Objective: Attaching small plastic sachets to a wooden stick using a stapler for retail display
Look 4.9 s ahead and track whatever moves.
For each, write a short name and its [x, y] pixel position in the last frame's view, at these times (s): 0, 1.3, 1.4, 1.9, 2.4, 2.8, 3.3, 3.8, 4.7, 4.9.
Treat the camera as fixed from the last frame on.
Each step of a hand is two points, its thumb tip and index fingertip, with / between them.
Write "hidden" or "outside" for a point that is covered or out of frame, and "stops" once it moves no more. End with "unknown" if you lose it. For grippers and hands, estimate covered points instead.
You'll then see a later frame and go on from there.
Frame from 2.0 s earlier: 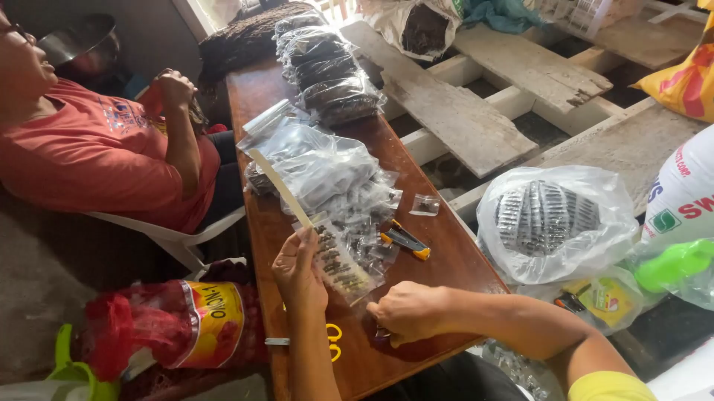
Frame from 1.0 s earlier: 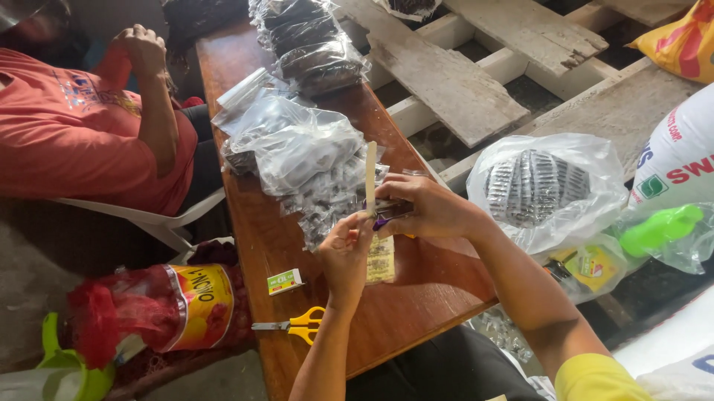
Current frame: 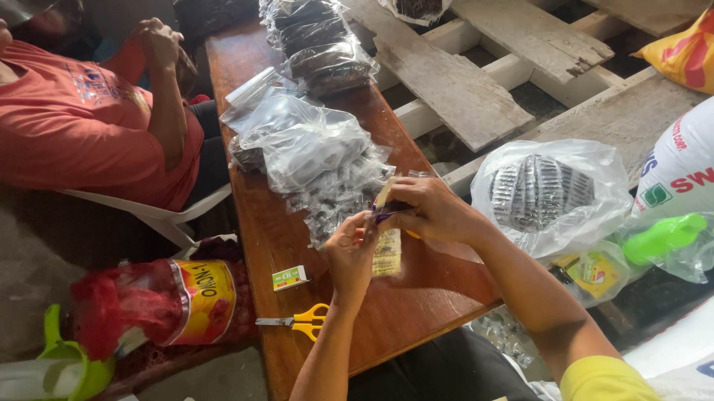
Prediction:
wooden stick with stapled sachets: [380, 226] [258, 232] [274, 229] [352, 223] [358, 218] [373, 218] [377, 219] [373, 221] stops
purple metal stapler: [390, 213] [402, 293] stops
small clear plastic sachet: hidden [338, 254] [349, 248] [376, 206] [368, 202] [385, 189] [381, 209] [374, 215] stops
left hand: [377, 224]/[376, 214] [252, 230]/[257, 226] [271, 230]/[273, 224] [346, 219]/[347, 217] [355, 215]/[357, 211] [375, 219]/[373, 214] [377, 219]/[375, 210] [371, 216]/[368, 208] stops
right hand: [380, 222]/[381, 209] [349, 255]/[349, 249] [357, 236]/[351, 222] [389, 190]/[378, 183] [377, 203]/[372, 194] [396, 183]/[390, 182] [377, 197]/[376, 197] [369, 206]/[367, 203] stops

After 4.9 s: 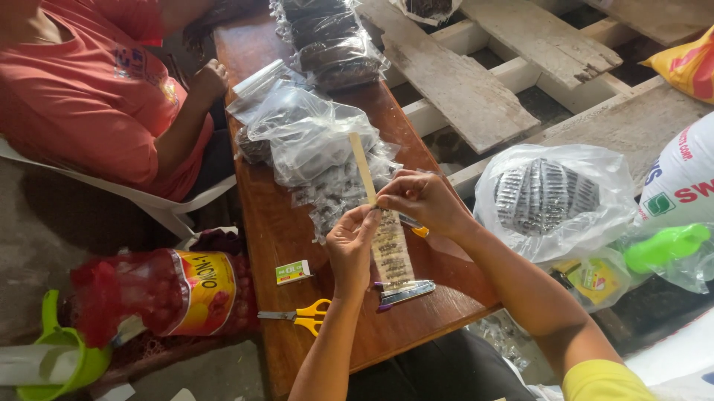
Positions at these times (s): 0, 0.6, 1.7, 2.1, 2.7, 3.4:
wooden stick with stapled sachets: [382, 222] [353, 211] [382, 220] [391, 226] [396, 236] [337, 261]
purple metal stapler: [407, 293] [393, 296] [417, 196] [409, 213] [405, 213] [404, 281]
left hand: [379, 212]/[377, 207] [348, 212]/[347, 209] [384, 216]/[381, 210] [386, 221]/[387, 214] [388, 228]/[390, 214] [337, 267]/[336, 262]
right hand: [379, 202]/[376, 198] [408, 306]/[379, 277] [413, 210]/[398, 182] [400, 225]/[389, 198] [398, 223]/[395, 213] [401, 302]/[392, 269]

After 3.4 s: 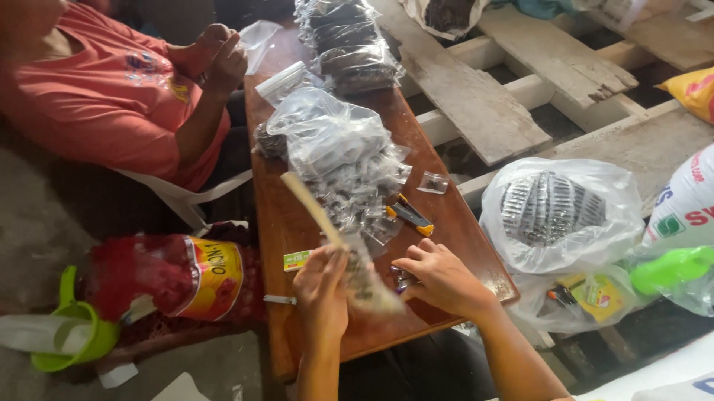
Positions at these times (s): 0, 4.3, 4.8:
left hand: [343, 255]/[342, 251] outside outside

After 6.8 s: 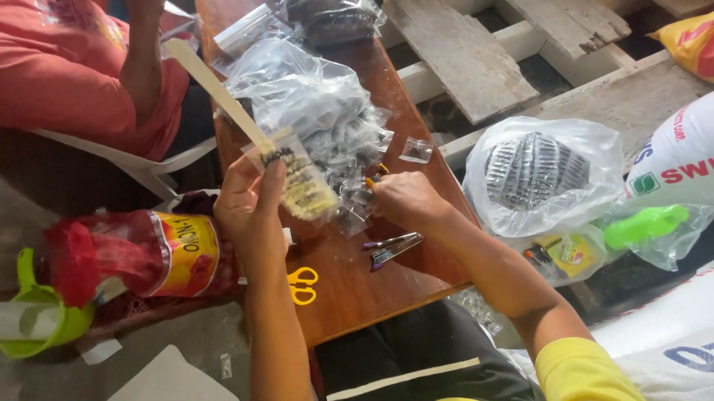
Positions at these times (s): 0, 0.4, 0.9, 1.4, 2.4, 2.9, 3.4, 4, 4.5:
wooden stick with stapled sachets: [277, 158] [294, 162] [328, 176] [352, 192] [379, 208] [378, 204] [377, 197] [390, 203] [390, 199]
small clear plastic sachet: [361, 194] [365, 199] [370, 185] [376, 173] [402, 145] [403, 151] [398, 142] [392, 182] [392, 184]
left hand: [281, 163]/[269, 151] [297, 168]/[285, 159] [324, 180]/[318, 169] [347, 193]/[337, 167] [376, 199]/[367, 181] [376, 197]/[365, 180] [373, 193]/[363, 177] [398, 204]/[386, 175] [380, 204]/[378, 174]
right hand: [376, 208]/[379, 203] [385, 213]/[386, 212] [373, 194]/[387, 196] [389, 171]/[383, 168] [410, 144]/[406, 129] [407, 149]/[405, 142] [414, 140]/[410, 125] [398, 169]/[394, 155] [390, 174]/[387, 144]

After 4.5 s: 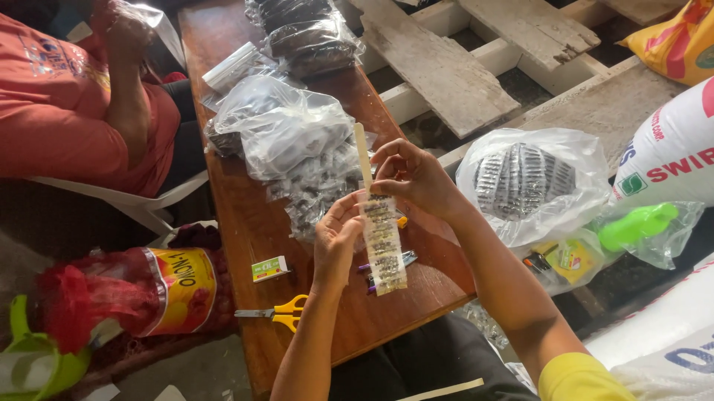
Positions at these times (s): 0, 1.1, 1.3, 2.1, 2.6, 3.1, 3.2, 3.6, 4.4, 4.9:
left hand: [366, 220]/[363, 192] [377, 215]/[360, 187] [376, 216]/[359, 184] [362, 204]/[368, 201] [366, 204]/[371, 204] [363, 204]/[377, 206] [354, 201]/[372, 204] [358, 204]/[368, 204] [381, 220]/[355, 180] [378, 208]/[376, 195]
right hand: [373, 191]/[369, 163] [378, 193]/[373, 168] [379, 193]/[374, 165] [378, 189]/[375, 171] [386, 178]/[369, 174] [383, 188]/[372, 187] [383, 189]/[370, 183] [382, 189]/[370, 181] [387, 184]/[381, 183] [385, 190]/[382, 192]

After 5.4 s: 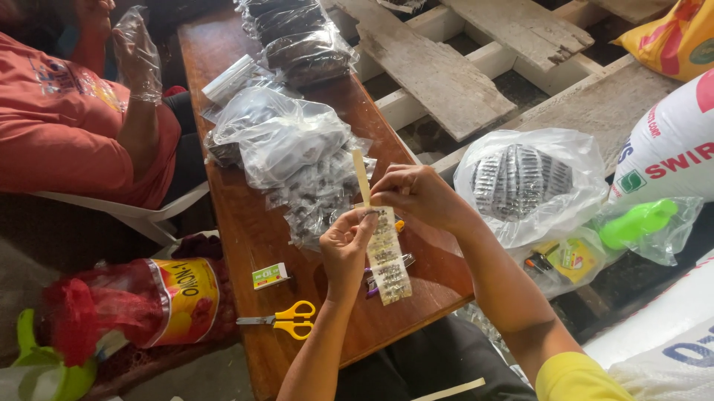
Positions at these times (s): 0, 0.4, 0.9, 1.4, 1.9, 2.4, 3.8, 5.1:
wooden stick with stapled sachets: [379, 231] [379, 229] [335, 221] [320, 223] [338, 216] [351, 236] [369, 240] [363, 230]
purple metal stapler: [390, 272] [390, 272] [390, 272] [390, 272] [381, 219] [393, 175] [375, 209] [409, 263]
yellow and black utility knife: [398, 225] [398, 225] [398, 225] [398, 225] [398, 225] [398, 225] hidden [388, 184]
left hand: [374, 214]/[372, 208] [374, 214]/[372, 209] [332, 208]/[329, 206] [312, 211]/[311, 208] [334, 214]/[335, 209] [345, 217]/[347, 212] [364, 219]/[361, 210] [359, 217]/[359, 213]
right hand: [373, 199]/[369, 200] [379, 196]/[373, 197] [382, 203]/[379, 202] [374, 260]/[379, 226] [399, 237]/[385, 220] [389, 194]/[375, 162] [369, 218]/[366, 209] [389, 197]/[379, 178]

